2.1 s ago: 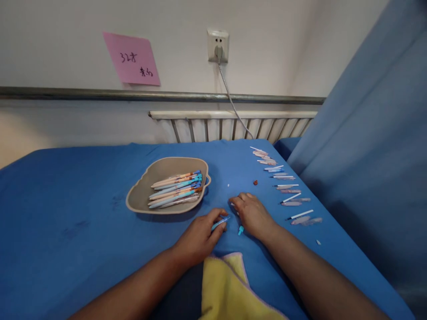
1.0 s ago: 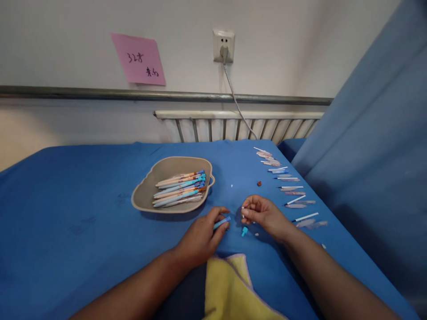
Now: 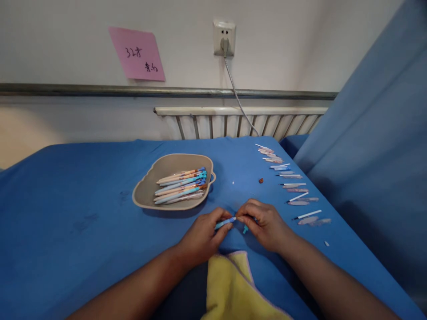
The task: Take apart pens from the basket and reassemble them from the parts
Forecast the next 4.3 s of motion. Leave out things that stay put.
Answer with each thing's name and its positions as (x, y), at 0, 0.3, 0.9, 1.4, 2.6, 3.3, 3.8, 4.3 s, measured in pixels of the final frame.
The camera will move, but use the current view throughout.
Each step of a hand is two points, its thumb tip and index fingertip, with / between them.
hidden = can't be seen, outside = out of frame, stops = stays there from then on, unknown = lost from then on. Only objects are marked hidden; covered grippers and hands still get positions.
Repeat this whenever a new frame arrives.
light blue pen: (223, 223) (223, 224) (222, 222) (222, 221) (222, 221) (225, 223) (223, 227) (190, 181)
turquoise pen cap: (246, 229) (246, 229) (246, 229) (240, 216) (244, 210) (241, 217) (238, 221) (205, 174)
left hand: (231, 225)/(233, 223) (232, 226)/(234, 224) (232, 224)/(234, 222) (231, 223)/(233, 221) (231, 223)/(233, 222) (230, 227)/(234, 224) (231, 232)/(236, 226) (198, 185)/(199, 182)
right hand: (241, 219)/(237, 222) (241, 221)/(235, 225) (245, 223)/(242, 221) (245, 221)/(239, 221) (244, 214)/(242, 209) (239, 221)/(238, 213) (235, 227)/(232, 220) (272, 178)/(264, 183)

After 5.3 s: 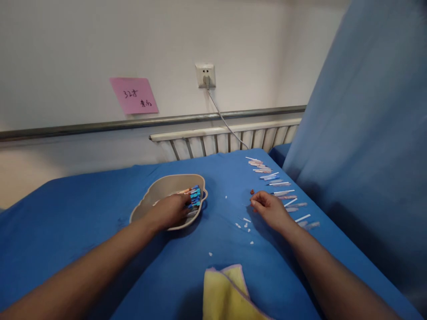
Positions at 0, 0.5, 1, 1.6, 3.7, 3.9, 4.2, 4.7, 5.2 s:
pale pink pen: hidden hidden hidden hidden (166, 207) (180, 202) (229, 231) (228, 223) (231, 222)
beige plastic basket: (169, 199) (169, 199) (169, 199) (169, 199) (156, 216) stops
left hand: (190, 208)/(190, 209) (199, 239)/(203, 237) (213, 255)/(217, 256) (226, 234)/(231, 232) (180, 209)/(180, 210) (188, 204)/(189, 211) (238, 234)/(239, 236) (231, 226)/(234, 227) (232, 226)/(236, 227)
right hand: (252, 202)/(251, 203) (252, 210)/(249, 206) (245, 215)/(241, 212) (242, 220)/(241, 224) (242, 220)/(242, 225) (238, 215)/(238, 220) (237, 215)/(242, 229) (235, 213)/(238, 219) (234, 217)/(230, 216)

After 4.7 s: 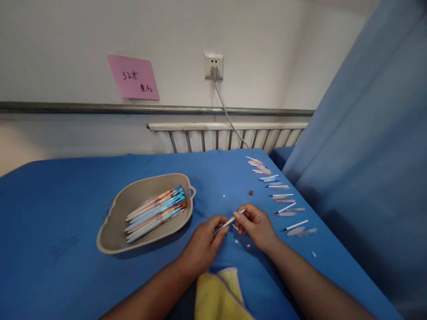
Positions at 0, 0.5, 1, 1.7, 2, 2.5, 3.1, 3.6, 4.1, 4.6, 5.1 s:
pale pink pen: (227, 224) (229, 223) (227, 216) (227, 217) (221, 212) (221, 214) (222, 214) (230, 223) stops
brown pen cap: (251, 193) (251, 193) (247, 198) (243, 204) hidden hidden hidden hidden hidden hidden hidden
left hand: (229, 227)/(232, 229) (230, 227)/(233, 228) (227, 220)/(226, 224) (228, 222)/(227, 224) (223, 215)/(224, 216) (224, 216)/(226, 217) (225, 218)/(226, 219) (232, 227)/(233, 226) (232, 229)/(234, 227) (231, 230)/(233, 227) (230, 228)/(232, 224)
right hand: (235, 214)/(237, 220) (233, 219)/(229, 217) (251, 201)/(247, 187) (245, 205)/(241, 204) (249, 213)/(245, 211) (244, 231)/(240, 234) (245, 210)/(244, 210) (243, 207)/(242, 206) (242, 208)/(241, 208) (240, 209)/(241, 209) (243, 208)/(241, 205)

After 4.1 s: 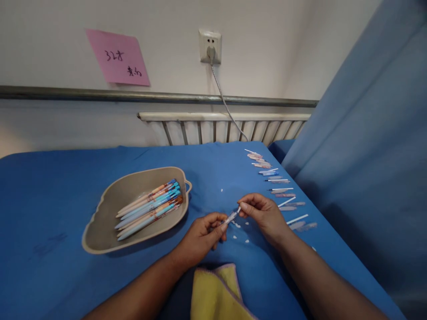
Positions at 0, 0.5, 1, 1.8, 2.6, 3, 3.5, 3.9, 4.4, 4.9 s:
pale pink pen: (228, 220) (228, 220) (226, 218) (228, 221) (222, 213) (221, 211) (221, 209) (220, 212) (219, 222) (222, 225)
left hand: (229, 226)/(231, 223) (229, 227)/(231, 224) (227, 225)/(229, 221) (229, 227)/(230, 223) (225, 217)/(225, 220) (224, 215)/(223, 217) (224, 215)/(223, 216) (223, 218)/(224, 216) (222, 226)/(226, 224) (224, 231)/(230, 225)
right hand: (241, 205)/(239, 204) (239, 205)/(239, 205) (242, 205)/(239, 201) (242, 210)/(238, 214) (244, 222)/(242, 227) (246, 219)/(245, 223) (246, 230)/(246, 233) (240, 236)/(234, 239) (244, 209)/(244, 209) (241, 223)/(242, 224)

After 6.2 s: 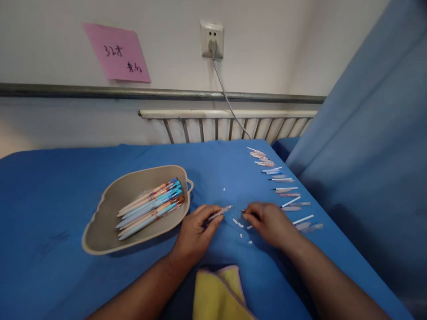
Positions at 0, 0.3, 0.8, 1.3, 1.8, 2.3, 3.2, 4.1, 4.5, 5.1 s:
pale pink pen: (220, 213) (221, 213) (227, 217) (228, 218) (228, 220) (224, 225) (165, 199) hidden hidden hidden
brown pen cap: (243, 212) (245, 210) (240, 215) (242, 213) (240, 216) (242, 219) hidden (219, 197) stops
left hand: (221, 218)/(225, 213) (223, 218)/(227, 213) (226, 224)/(232, 214) (227, 225)/(233, 218) (228, 225)/(234, 222) (225, 229)/(230, 224) (167, 202)/(167, 207) (239, 264)/(241, 262) (242, 262)/(248, 247) (241, 200)/(243, 200)
right hand: (246, 218)/(246, 223) (248, 212)/(246, 211) (240, 219)/(238, 214) (244, 217)/(239, 215) (242, 221)/(236, 220) (241, 223)/(238, 222) (233, 229)/(232, 231) (292, 218)/(287, 217) (322, 251)/(320, 246) (314, 242)/(307, 241)

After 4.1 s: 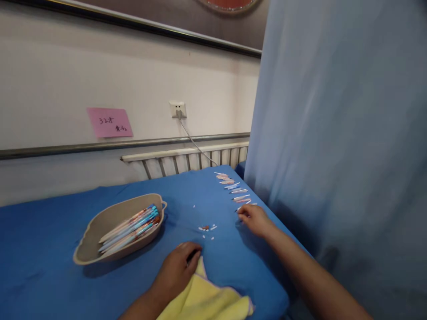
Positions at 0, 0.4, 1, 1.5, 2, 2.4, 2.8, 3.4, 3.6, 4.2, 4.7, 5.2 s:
translucent pen barrel: (249, 221) (249, 221) (249, 221) (249, 221) (249, 221) (239, 216) (238, 216) (242, 217) (238, 218) (220, 213) (217, 212) (212, 208)
short translucent pen grip: (259, 220) (259, 220) (259, 220) (258, 214) hidden hidden hidden (249, 217) (247, 219) hidden hidden (249, 223)
small clear pen tip: hidden (262, 233) hidden hidden (248, 225) (248, 225) hidden hidden hidden hidden hidden hidden
left hand: (200, 253)/(204, 254) (204, 253)/(209, 242) (207, 213)/(210, 214) (203, 205)/(204, 203) (215, 231)/(219, 231) (213, 227)/(218, 228) (214, 225)/(219, 226) (238, 223)/(243, 222) (235, 221)/(238, 222) (223, 217)/(222, 220) (220, 213)/(220, 214) (217, 207)/(217, 213)
right hand: (240, 216)/(237, 217) (263, 235)/(263, 233) (259, 231)/(256, 232) (262, 222)/(261, 219) (258, 221)/(253, 212) (249, 221)/(244, 214) (250, 223)/(246, 218) (253, 215)/(251, 216) (253, 215)/(251, 216) (244, 217)/(241, 218) (245, 217)/(243, 220) (241, 196)/(242, 197)

